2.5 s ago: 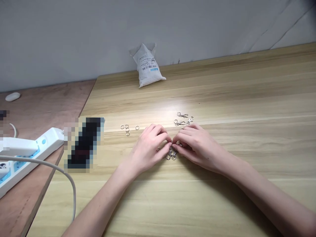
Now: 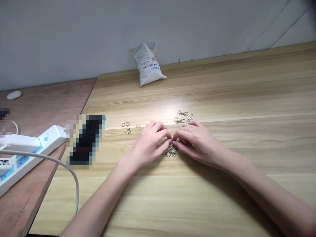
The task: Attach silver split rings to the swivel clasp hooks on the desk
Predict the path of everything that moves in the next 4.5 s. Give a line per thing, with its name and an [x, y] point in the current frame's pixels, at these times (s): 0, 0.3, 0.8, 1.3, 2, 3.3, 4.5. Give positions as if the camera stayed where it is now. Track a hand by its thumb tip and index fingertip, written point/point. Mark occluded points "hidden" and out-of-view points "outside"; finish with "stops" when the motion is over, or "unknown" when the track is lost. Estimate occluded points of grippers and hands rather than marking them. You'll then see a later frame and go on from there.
silver swivel clasp hook: [177, 140] [177, 140] [177, 140] [175, 141] [175, 136] [177, 137] [175, 133]
right hand: [176, 140]/[177, 144] [175, 141]/[177, 145] [176, 141]/[177, 144] [177, 141]/[178, 145] [176, 136]/[176, 139] [179, 136]/[179, 140] [177, 134]/[175, 137]

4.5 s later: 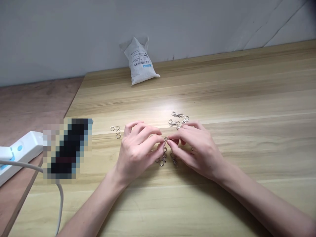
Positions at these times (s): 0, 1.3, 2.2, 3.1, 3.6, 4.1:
left hand: [162, 140]/[164, 143] [166, 145]/[168, 146] [166, 146]/[164, 148] stops

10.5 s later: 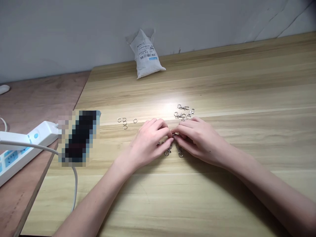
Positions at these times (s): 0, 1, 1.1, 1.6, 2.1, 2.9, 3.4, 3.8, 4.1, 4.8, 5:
silver swivel clasp hook: [176, 134] [176, 134] [176, 134] [176, 134] [176, 134] [177, 133] [176, 132] [179, 131] [179, 131] [178, 137] [178, 142]
small silver split ring: [173, 134] [173, 134] [173, 134] [173, 134] [173, 134] [173, 133] [172, 133] [173, 131] [173, 131] [173, 137] [173, 141]
left hand: [171, 138]/[170, 139] [171, 138]/[170, 139] [171, 138]/[170, 140] [171, 138]/[170, 139] [172, 138]/[170, 140] [171, 135]/[173, 136] [170, 133]/[170, 135] [170, 132]/[170, 135] [169, 130]/[172, 133] [167, 138]/[170, 141] [168, 141]/[171, 145]
right hand: [177, 136]/[176, 140] [178, 136]/[176, 140] [178, 136]/[176, 140] [177, 136]/[175, 140] [178, 136]/[176, 141] [178, 132]/[176, 135] [177, 132]/[174, 135] [179, 130]/[180, 136] [178, 130]/[180, 135] [180, 138]/[179, 144] [180, 141]/[180, 149]

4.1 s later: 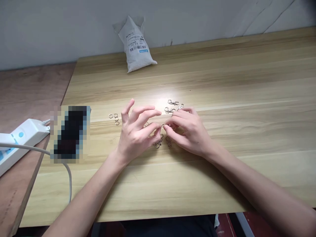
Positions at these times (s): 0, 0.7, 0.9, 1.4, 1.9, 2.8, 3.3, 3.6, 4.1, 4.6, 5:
silver swivel clasp hook: [167, 126] [166, 132] [166, 136] [166, 128] [163, 126] [167, 126] [164, 129] [162, 131] [161, 130] stops
small silver split ring: [162, 126] [162, 131] [162, 135] [163, 127] [160, 126] [164, 126] [161, 129] [159, 132] [159, 133] [158, 131] [157, 130]
left hand: [159, 126]/[161, 128] [157, 132]/[160, 135] [157, 135]/[160, 139] [160, 127]/[159, 131] [158, 124]/[160, 131] [160, 128]/[162, 128] [160, 131]/[160, 129] [159, 134]/[157, 135] [155, 134]/[157, 135] [154, 129]/[156, 132] [154, 128]/[155, 131]
right hand: [167, 125]/[168, 130] [168, 132]/[167, 138] [168, 135]/[167, 142] [165, 128]/[165, 135] [165, 127]/[162, 129] [167, 127]/[168, 131] [166, 128]/[167, 133] [165, 129]/[163, 133] [168, 128]/[160, 130] [169, 126]/[160, 129] [169, 125]/[163, 129]

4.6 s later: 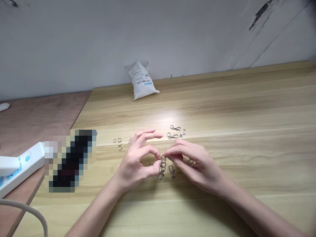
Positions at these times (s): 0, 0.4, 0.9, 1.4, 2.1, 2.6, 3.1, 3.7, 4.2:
silver swivel clasp hook: [164, 159] [163, 158] [166, 159] [168, 165] [165, 162] [166, 159] [165, 164] [166, 156] [169, 150]
small silver split ring: [161, 160] [161, 159] [164, 159] [165, 164] [163, 159] [163, 157] [162, 161] [163, 155] [159, 149]
left hand: [158, 157]/[160, 161] [157, 157]/[159, 160] [160, 158]/[160, 162] [161, 163]/[162, 167] [160, 160]/[159, 162] [160, 158]/[159, 159] [160, 157]/[160, 161] [161, 154]/[162, 157] [155, 148]/[156, 151]
right hand: [172, 156]/[164, 159] [173, 155]/[166, 159] [168, 160]/[161, 162] [168, 172]/[172, 185] [167, 160]/[163, 156] [166, 162]/[165, 169] [166, 161]/[173, 175] [167, 155]/[170, 167] [171, 153]/[169, 155]

